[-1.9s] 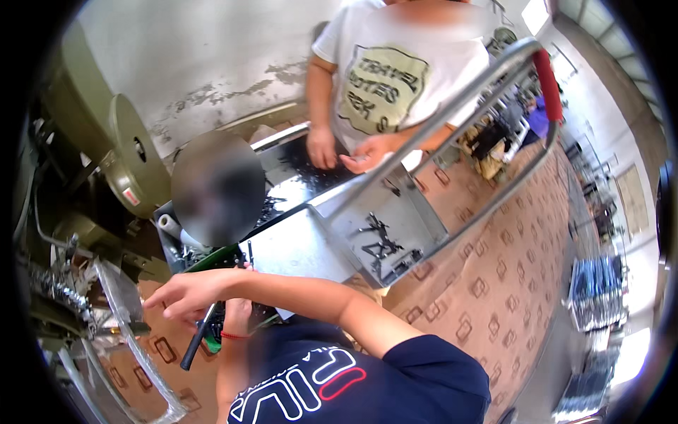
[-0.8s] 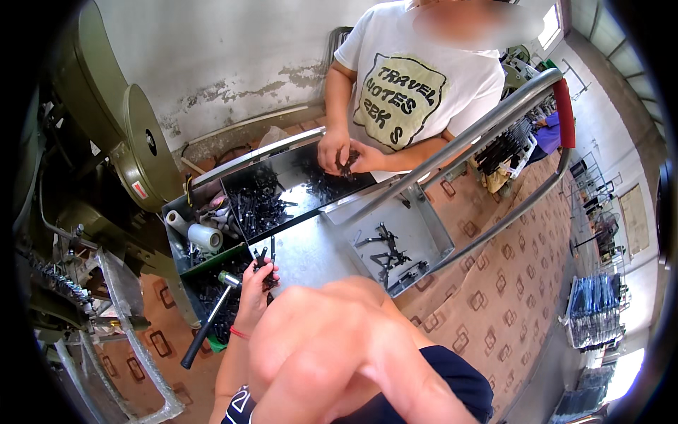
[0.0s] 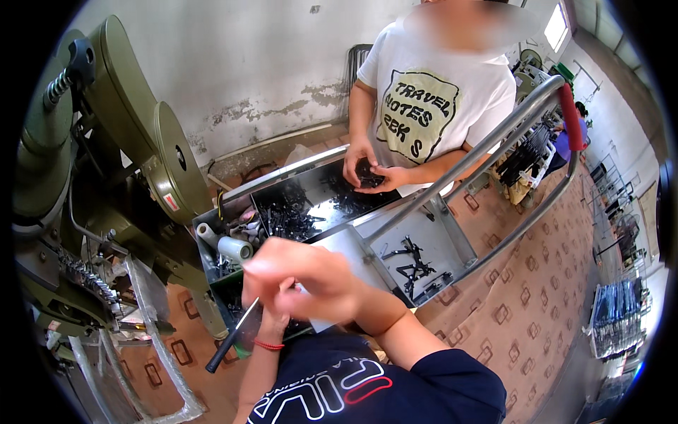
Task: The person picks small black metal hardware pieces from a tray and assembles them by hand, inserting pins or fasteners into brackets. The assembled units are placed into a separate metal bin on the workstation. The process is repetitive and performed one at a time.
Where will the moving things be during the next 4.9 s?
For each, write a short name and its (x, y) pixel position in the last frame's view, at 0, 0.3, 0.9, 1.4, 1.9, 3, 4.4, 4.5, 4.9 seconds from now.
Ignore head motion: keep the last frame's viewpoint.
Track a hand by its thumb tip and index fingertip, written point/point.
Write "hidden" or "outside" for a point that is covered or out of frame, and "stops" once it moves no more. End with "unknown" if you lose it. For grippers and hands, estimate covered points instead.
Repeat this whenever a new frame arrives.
black metal hinge linkage: (294, 264) (290, 264) (305, 264) (307, 262) (321, 255) (319, 248) (322, 268) (320, 269) (315, 276)
bunch of black metal hinge linkages: (284, 274) (280, 274) (286, 271) (289, 270) (294, 273) stops
left hand: (301, 281)/(295, 267) (289, 274)/(288, 270) (297, 274)/(296, 273) (291, 266)/(299, 262) (289, 265)/(302, 266) (293, 269)/(307, 264) (304, 277)/(305, 270) stops
right hand: (289, 294)/(258, 262) (308, 253)/(300, 241) (304, 268)/(297, 265) (313, 251)/(305, 252) (324, 243)/(316, 244) (325, 253)/(314, 233) (312, 278)/(310, 273) (311, 281)/(307, 274) (311, 284)/(303, 278)

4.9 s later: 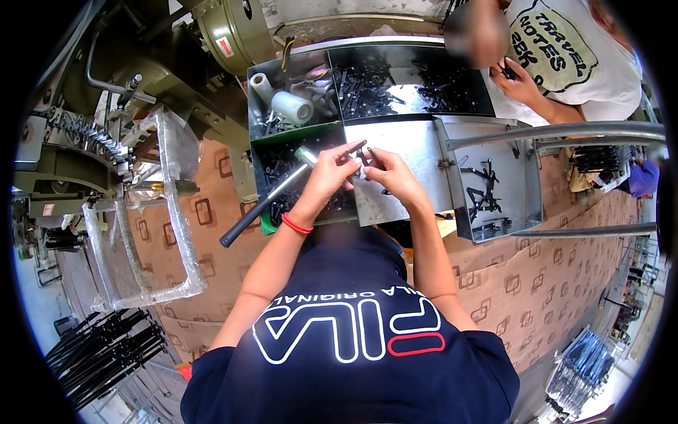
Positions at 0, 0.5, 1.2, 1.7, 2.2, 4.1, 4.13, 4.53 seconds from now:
black metal hinge linkage: (375, 160) (394, 150) (401, 147) (385, 154) (384, 152) (386, 163) stops
bunch of black metal hinge linkages: (353, 155) (361, 157) (367, 159) (353, 148) (347, 147) (333, 155) (334, 154) (362, 155)
left hand: (360, 161)/(364, 143) (371, 163)/(369, 164) (374, 169)/(372, 167) (358, 156)/(359, 148) (358, 153)/(356, 147) (326, 143)/(348, 141) (328, 146)/(349, 142) (346, 154)/(362, 155)
right hand: (368, 169)/(360, 159) (388, 139)/(373, 144) (389, 138)/(379, 140) (374, 150)/(367, 144) (372, 151)/(373, 148) (383, 163)/(376, 152) (382, 161)/(376, 152) (372, 143)/(371, 147)

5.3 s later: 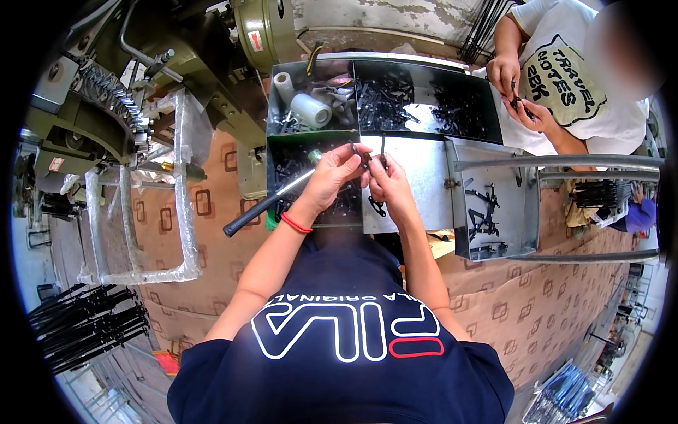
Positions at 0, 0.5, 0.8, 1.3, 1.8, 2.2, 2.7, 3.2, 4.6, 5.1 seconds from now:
black metal hinge linkage: (381, 173) (384, 165) (382, 182) (371, 190) (373, 175) (395, 161) (391, 160) hidden hidden hidden
bunch of black metal hinge linkages: (361, 158) (360, 160) (359, 180) (355, 180) (369, 177) (389, 164) (384, 165) hidden hidden hidden
left hand: (359, 156)/(370, 151) (344, 154)/(345, 145) (340, 148)/(336, 142) (353, 159)/(354, 149) (359, 153)/(365, 151) (378, 167)/(376, 162) (366, 159)/(372, 166) (362, 169)/(370, 172) (367, 185)/(373, 189) (374, 185)/(379, 187)
right hand: (370, 164)/(371, 165) (374, 171)/(378, 174) (371, 167)/(363, 174) (370, 165)/(347, 169) (381, 160)/(369, 167) (404, 147)/(390, 148) (403, 139)/(389, 138) (387, 79)/(381, 85) (467, 104)/(473, 101) (486, 101)/(490, 105)

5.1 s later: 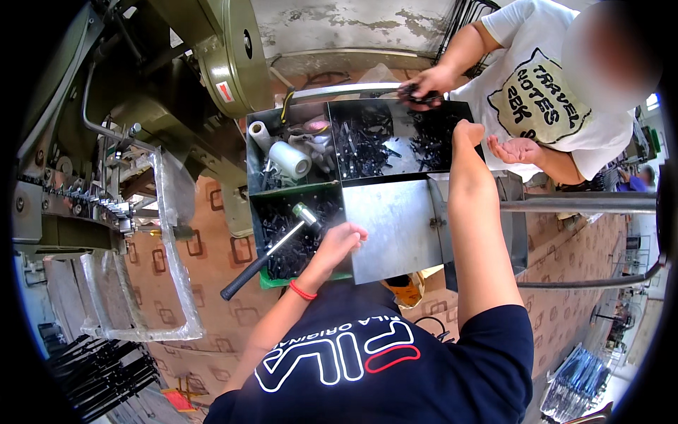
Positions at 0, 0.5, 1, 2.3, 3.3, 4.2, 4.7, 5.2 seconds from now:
black metal hinge linkage: hidden hidden (381, 210) (357, 202) (371, 199) (365, 232) (371, 221) (371, 223)
black metal hinge linkage: hidden hidden hidden (375, 223) (365, 250) stops
left hand: (360, 234)/(366, 235) (375, 219)/(383, 218) (365, 187)/(388, 186) (353, 197)/(366, 192) (366, 199)/(381, 195) (366, 210)/(371, 207) (373, 228)/(381, 218) (373, 229)/(376, 221)
right hand: (466, 123)/(470, 126) (466, 117)/(471, 117) (394, 213)/(400, 210) (412, 218)/(411, 204) (380, 215)/(379, 210) (377, 231)/(377, 238) (383, 228)/(373, 234) (383, 231)/(374, 237)

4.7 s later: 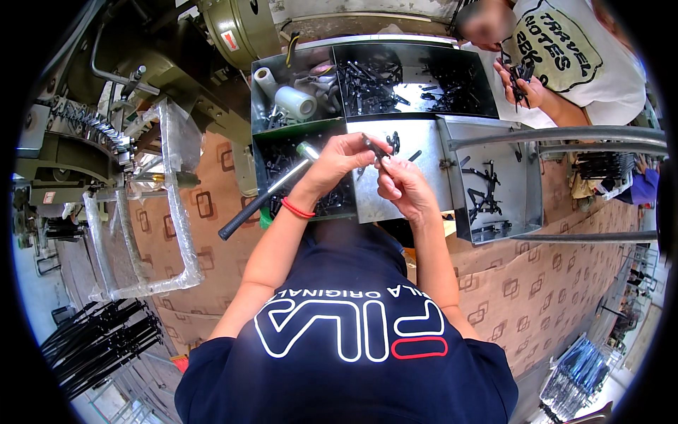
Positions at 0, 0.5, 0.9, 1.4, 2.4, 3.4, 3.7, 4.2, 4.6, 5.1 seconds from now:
black metal hinge linkage: (375, 151) (374, 152) (377, 162) (375, 151) (375, 144) (345, 155) (344, 156) (340, 149) (352, 156) (348, 145)
black metal hinge linkage: (361, 172) (361, 172) (361, 172) (361, 172) (361, 172) (365, 158) (365, 159) (360, 171) (365, 175) (360, 162)
left hand: (376, 157)/(385, 147) (376, 156)/(379, 150) (374, 164)/(377, 156) (372, 149)/(375, 146) (362, 146)/(361, 143) (347, 157)/(349, 160) (357, 154)/(363, 154) (352, 148)/(358, 154) (363, 157)/(366, 170) (360, 147)/(363, 155)
right hand: (388, 158)/(377, 166) (388, 162)/(378, 168) (386, 168)/(375, 172) (387, 158)/(381, 151) (391, 158)/(381, 147) (368, 167)/(377, 152) (370, 170)/(372, 153) (372, 171)/(371, 158) (377, 166)/(377, 159) (361, 167)/(362, 154)

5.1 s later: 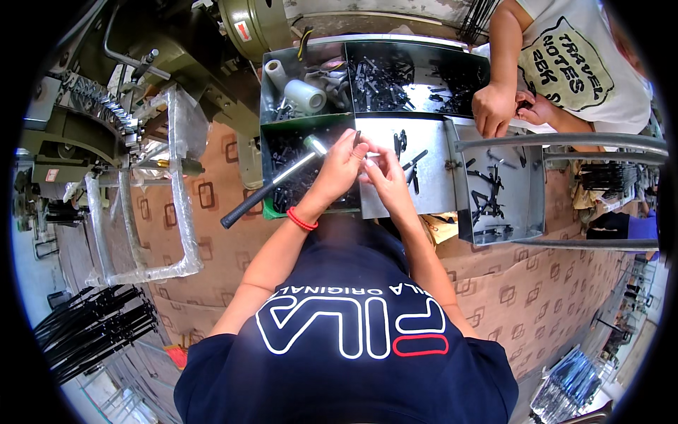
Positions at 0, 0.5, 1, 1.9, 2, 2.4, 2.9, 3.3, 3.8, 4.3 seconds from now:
black metal hinge linkage: (356, 140) (339, 134) (340, 138) (339, 146) (341, 147) (355, 149) (339, 143) (330, 143) (329, 146) (336, 149)
black metal hinge linkage: (399, 142) (399, 142) (399, 142) (399, 143) (396, 145) (381, 159) (370, 157) (368, 150) (372, 155) (380, 154)
left hand: (368, 143)/(370, 152) (351, 130)/(364, 139) (341, 126)/(356, 138) (352, 140)/(358, 153) (356, 143)/(360, 155) (374, 150)/(367, 161) (361, 143)/(354, 153) (352, 137)/(348, 149) (350, 147)/(347, 157) (362, 158)/(358, 162)
right hand: (368, 163)/(369, 150) (363, 167)/(363, 150) (380, 155)/(371, 148) (403, 152)/(409, 153) (405, 150)/(409, 152) (393, 151)/(396, 151) (367, 161)/(373, 146) (375, 162)/(378, 145) (392, 169)/(379, 144) (401, 149)/(393, 143)

